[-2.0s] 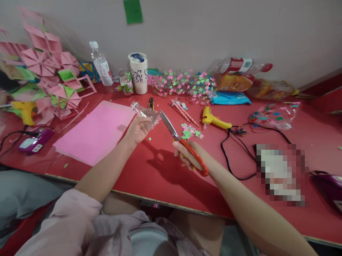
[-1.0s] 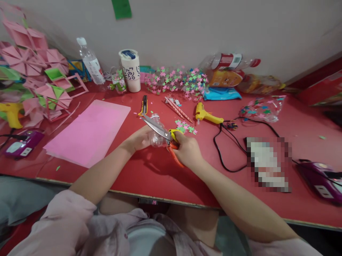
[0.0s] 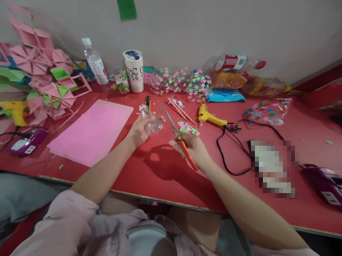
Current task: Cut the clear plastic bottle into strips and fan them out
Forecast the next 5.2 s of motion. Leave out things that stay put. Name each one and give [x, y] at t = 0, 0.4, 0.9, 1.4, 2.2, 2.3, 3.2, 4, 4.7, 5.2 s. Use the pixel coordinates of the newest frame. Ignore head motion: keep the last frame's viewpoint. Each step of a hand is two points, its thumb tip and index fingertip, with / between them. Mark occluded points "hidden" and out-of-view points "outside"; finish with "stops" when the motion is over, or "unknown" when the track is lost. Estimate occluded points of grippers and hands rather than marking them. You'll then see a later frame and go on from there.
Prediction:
small clear cut plastic bottle: [152, 122] [135, 113] [137, 114] [141, 115] [139, 114] [138, 114] [142, 114] [146, 116] [148, 118] [149, 119]
scissors with orange and yellow handles: [179, 137] [175, 145] [172, 145] [172, 145] [170, 145] [169, 145] [169, 144] [168, 143] [170, 144] [171, 142]
left hand: [156, 118]/[153, 116] [139, 108]/[137, 108] [143, 110]/[140, 110] [147, 112]/[144, 111] [146, 113]/[141, 110] [145, 112]/[140, 109] [149, 114]/[144, 110] [154, 113]/[148, 112] [156, 114]/[152, 115] [158, 118]/[155, 118]
right hand: [168, 141]/[179, 146] [164, 152]/[179, 157] [162, 150]/[173, 159] [161, 149]/[172, 159] [159, 149]/[173, 160] [159, 150]/[173, 160] [160, 148]/[172, 158] [160, 146]/[172, 159] [160, 146]/[173, 157] [163, 142]/[172, 157]

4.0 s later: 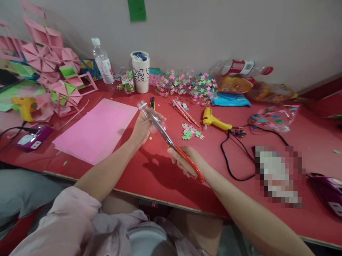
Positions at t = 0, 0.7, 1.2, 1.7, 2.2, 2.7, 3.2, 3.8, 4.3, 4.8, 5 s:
small clear cut plastic bottle: [151, 117] [153, 119] [154, 120] [155, 122] [155, 122] [150, 119] [168, 131] [168, 134] [168, 134] [146, 117] [144, 115]
scissors with orange and yellow handles: [173, 145] [174, 146] [176, 145] [175, 144] [174, 143] [180, 142] [184, 139] [182, 140] [180, 140] [181, 145] [179, 147]
left hand: [160, 114]/[154, 113] [162, 116]/[158, 116] [164, 120]/[160, 119] [165, 120]/[161, 120] [165, 121]/[160, 119] [156, 118]/[152, 114] [172, 132]/[169, 120] [167, 131]/[170, 127] [170, 134]/[171, 128] [149, 111]/[150, 111] [148, 110]/[149, 111]
right hand: [165, 148]/[176, 161] [165, 148]/[177, 160] [168, 144]/[176, 159] [166, 148]/[178, 159] [165, 144]/[174, 160] [168, 144]/[178, 154] [179, 145]/[185, 146] [180, 146]/[187, 148] [177, 147]/[186, 148] [171, 152]/[184, 159] [169, 153]/[180, 161]

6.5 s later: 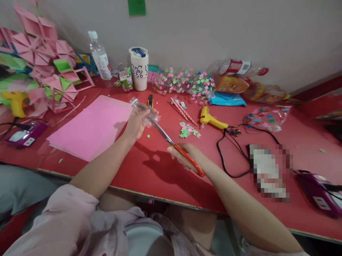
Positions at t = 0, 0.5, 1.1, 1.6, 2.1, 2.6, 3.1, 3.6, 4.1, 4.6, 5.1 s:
small clear cut plastic bottle: [145, 112] [148, 113] [151, 116] [152, 117] [152, 117] [151, 117] [152, 117] [153, 117] [153, 117] stops
left hand: [152, 110]/[146, 108] [154, 111]/[147, 109] [160, 114]/[152, 111] [161, 115]/[154, 113] [161, 114]/[153, 112] [162, 114]/[154, 113] [161, 115]/[155, 114] [159, 118]/[156, 114] [158, 120]/[158, 116] [158, 119]/[157, 115] [162, 119]/[160, 118]
right hand: [164, 149]/[175, 158] [163, 148]/[176, 157] [163, 144]/[175, 156] [164, 143]/[174, 156] [162, 145]/[174, 156] [164, 143]/[174, 156] stops

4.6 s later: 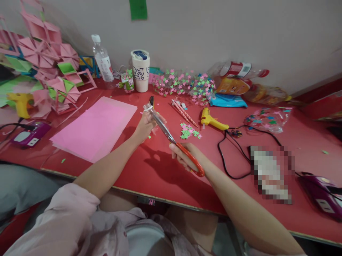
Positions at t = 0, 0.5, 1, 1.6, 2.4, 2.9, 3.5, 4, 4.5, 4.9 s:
small clear cut plastic bottle: [154, 119] [156, 121] [156, 121] [142, 113] [164, 127] [159, 133] [159, 133] [161, 132] [159, 131] [144, 115]
scissors with orange and yellow handles: [175, 143] [175, 143] [174, 143] [173, 142] [176, 134] [170, 140] [169, 140] [168, 141] [168, 142] [178, 144]
left hand: [159, 121]/[158, 117] [163, 121]/[161, 119] [166, 119]/[161, 118] [150, 110]/[145, 110] [164, 123]/[165, 121] [157, 132]/[166, 122] [158, 131]/[166, 123] [163, 130]/[165, 126] [164, 128]/[161, 125] [151, 114]/[147, 110]
right hand: [166, 143]/[175, 158] [167, 142]/[175, 157] [165, 143]/[175, 157] [164, 146]/[175, 156] [174, 139]/[179, 139] [171, 146]/[177, 146] [170, 145]/[177, 146] [169, 145]/[174, 147] [167, 145]/[172, 146] [170, 153]/[181, 158]

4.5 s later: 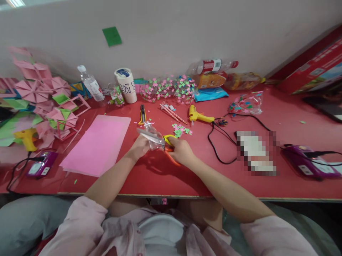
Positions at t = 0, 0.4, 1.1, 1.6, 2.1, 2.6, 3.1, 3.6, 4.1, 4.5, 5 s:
small clear cut plastic bottle: [153, 137] [137, 126] [152, 138] [149, 126] [152, 133] [144, 127] [148, 131] [131, 124] [132, 124] stops
scissors with orange and yellow handles: [163, 144] [170, 146] [169, 137] [172, 125] [169, 131] [167, 134] [169, 132] [167, 144] [165, 145] [164, 145] [162, 145]
left hand: [157, 134]/[154, 131] [143, 124]/[139, 121] [159, 139]/[156, 131] [156, 125]/[152, 120] [158, 132]/[154, 128] [151, 127]/[146, 122] [153, 130]/[149, 126] [138, 122]/[134, 122] [139, 122]/[135, 122] [141, 123]/[137, 123] [141, 122]/[137, 123]
right hand: [162, 148]/[167, 148] [164, 155]/[175, 157] [159, 144]/[166, 147] [161, 132]/[168, 137] [159, 138]/[164, 141] [159, 138]/[166, 144] [160, 136]/[168, 142] [160, 148]/[170, 156] [158, 149]/[168, 157] [155, 148]/[166, 156] [154, 149]/[164, 157]

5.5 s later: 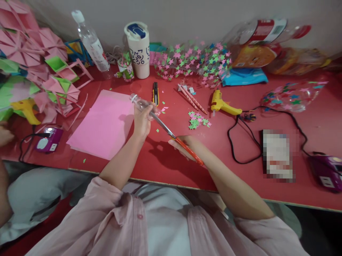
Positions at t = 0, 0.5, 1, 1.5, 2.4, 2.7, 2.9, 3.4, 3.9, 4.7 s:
small clear cut plastic bottle: [144, 106] [146, 105] [147, 105] [152, 107] [154, 108] stops
scissors with orange and yellow handles: [176, 139] [173, 135] [171, 135] [173, 134] [173, 134] stops
left hand: [155, 103]/[146, 103] [156, 103]/[147, 102] [156, 103]/[147, 103] [161, 105]/[153, 106] [163, 106]/[157, 107] [165, 108]/[158, 107] stops
right hand: [165, 141]/[178, 150] [164, 138]/[174, 147] [162, 138]/[175, 147] [163, 135]/[174, 147] [162, 136]/[174, 146] [164, 134]/[174, 145] [165, 134]/[175, 145] [163, 135]/[175, 144] stops

